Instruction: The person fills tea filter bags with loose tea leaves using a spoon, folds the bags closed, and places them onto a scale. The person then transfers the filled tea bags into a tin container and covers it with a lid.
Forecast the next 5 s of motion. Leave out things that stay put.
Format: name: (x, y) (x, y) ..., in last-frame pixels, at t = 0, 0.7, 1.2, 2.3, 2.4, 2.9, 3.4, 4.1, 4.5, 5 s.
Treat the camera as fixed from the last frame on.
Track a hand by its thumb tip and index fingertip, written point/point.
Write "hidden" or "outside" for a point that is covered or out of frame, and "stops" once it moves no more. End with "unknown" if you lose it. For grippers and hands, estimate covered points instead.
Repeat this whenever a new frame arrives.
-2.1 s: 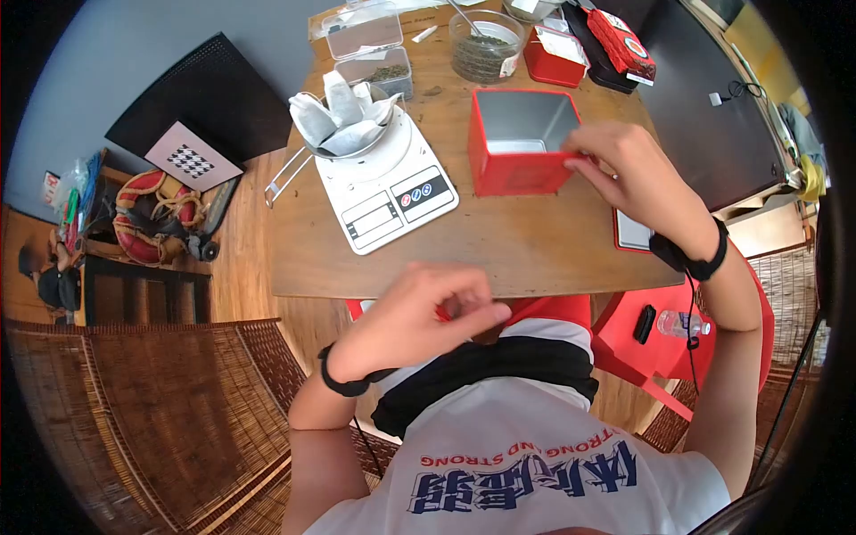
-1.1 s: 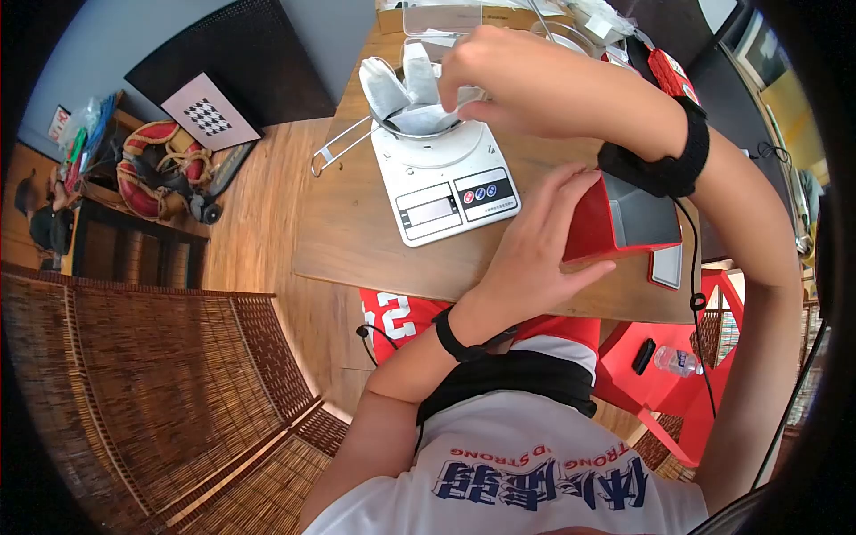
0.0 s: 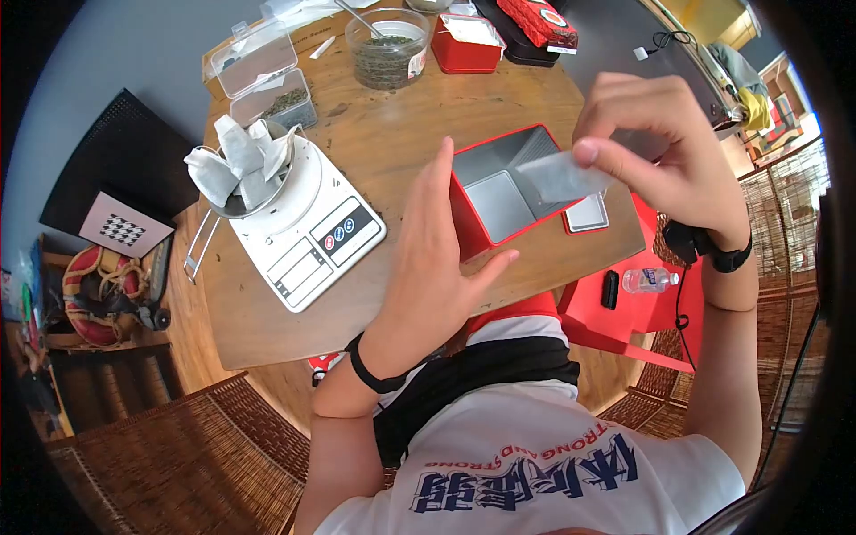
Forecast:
red tin container: (506, 190) (483, 199) (455, 155) (455, 155) (455, 155) (455, 155) (455, 155) (477, 124) (456, 150) (471, 133)
filled white tea bag: (562, 177) (273, 158) (273, 158) (273, 158) (273, 158) (273, 158) (322, 116) hidden hidden hidden
filled white tea bag: (238, 144) (238, 144) (238, 144) (238, 144) (238, 144) (238, 144) (238, 144) (238, 144) (237, 145) (286, 79)
left hand: (510, 251)/(448, 141) (497, 249)/(426, 150) (417, 305)/(360, 242) (332, 281)/(329, 263) (334, 281)/(331, 263) (335, 281)/(327, 260) (345, 290)/(337, 267) (505, 176)/(405, 81) (489, 178)/(428, 103) (489, 180)/(422, 100)
right hand: (587, 154)/(603, 155) (329, 144)/(319, 136) (356, 171)/(303, 145) (369, 273)/(342, 241) (370, 267)/(347, 239) (364, 239)/(343, 212) (376, 108)/(377, 93) (423, 99)/(424, 85) (260, 127)/(235, 137) (318, 67)/(283, 52)

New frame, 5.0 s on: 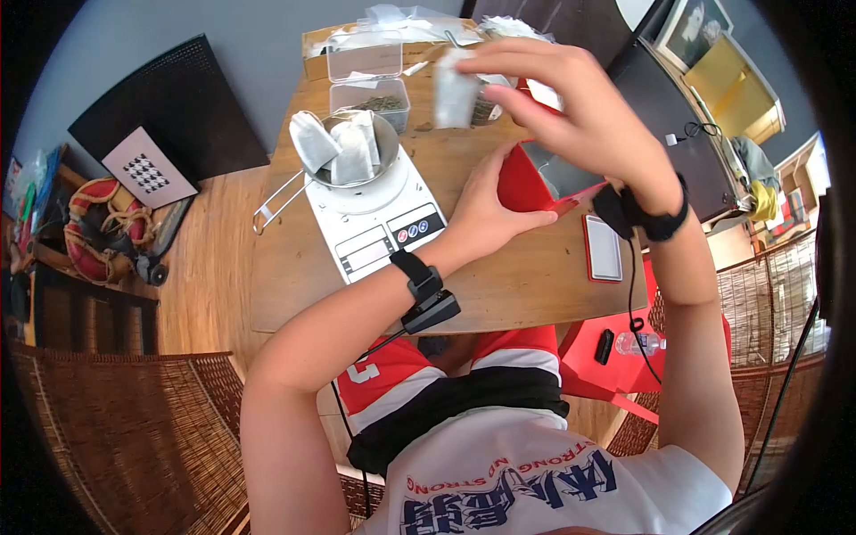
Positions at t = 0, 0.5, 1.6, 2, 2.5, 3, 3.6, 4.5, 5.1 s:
red tin container: (548, 178) (551, 174) (523, 197) (551, 175) (546, 179) (535, 205) (549, 172) (525, 191) (537, 172)
filled white tea bag: (352, 158) (352, 158) (355, 158) (544, 108) hidden hidden hidden hidden hidden
filled white tea bag: (313, 140) (313, 140) (313, 140) (313, 140) (313, 140) (323, 153) (595, 89) hidden hidden
pair of filled white tea bags: (365, 131) (365, 131) (365, 131) (365, 131) (365, 131) (365, 131) (365, 131) (348, 149) (437, 75)
left hand: (550, 216)/(511, 141) (552, 216)/(516, 145) (554, 216)/(534, 170) (547, 215)/(517, 148) (556, 216)/(523, 148) (554, 221)/(539, 175) (554, 211)/(519, 146) (546, 209)/(519, 156) (548, 208)/(513, 143)
right hand: (498, 95)/(471, 71) (594, 159)/(581, 135) (399, 150)/(373, 151) (597, 114)/(568, 95) (598, 164)/(564, 137) (357, 148)/(333, 158) (637, 106)/(612, 73) (369, 124)/(339, 132) (452, 86)/(435, 49)

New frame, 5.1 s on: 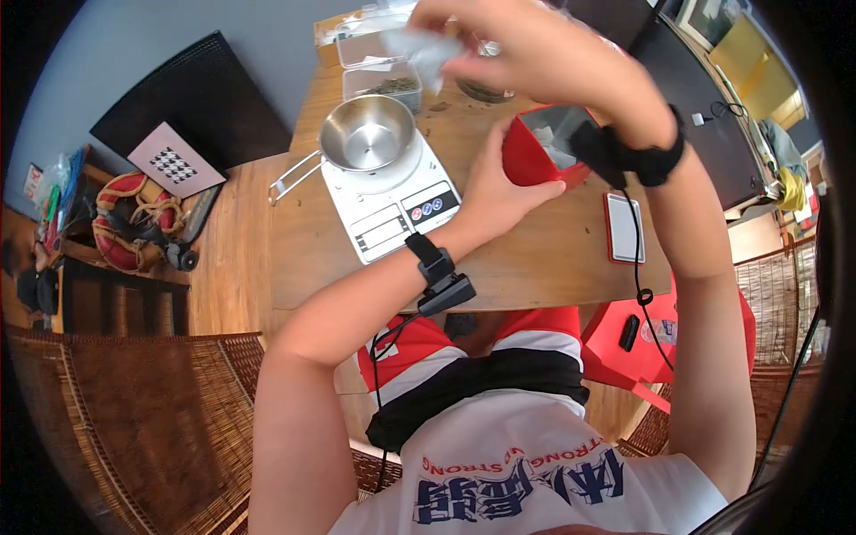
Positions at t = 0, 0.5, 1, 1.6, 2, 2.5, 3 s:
red tin container: (548, 147) (565, 145) (568, 160) (565, 160) (567, 154) (572, 154) (567, 168)
red tin lid: (623, 227) (623, 227) (609, 278) (575, 127) (562, 127) (560, 152) (553, 152)
left hand: (561, 185)/(524, 118) (563, 187)/(531, 122) (560, 195)/(535, 128) (570, 193)/(532, 98) (547, 180)/(549, 118) (549, 186)/(554, 122) (540, 148)/(545, 125)
right hand: (448, 63)/(427, 29) (642, 189)/(654, 142) (620, 317)/(612, 286) (602, 104)/(594, 82) (581, 106)/(566, 85) (584, 128)/(569, 111) (580, 132)/(569, 112)

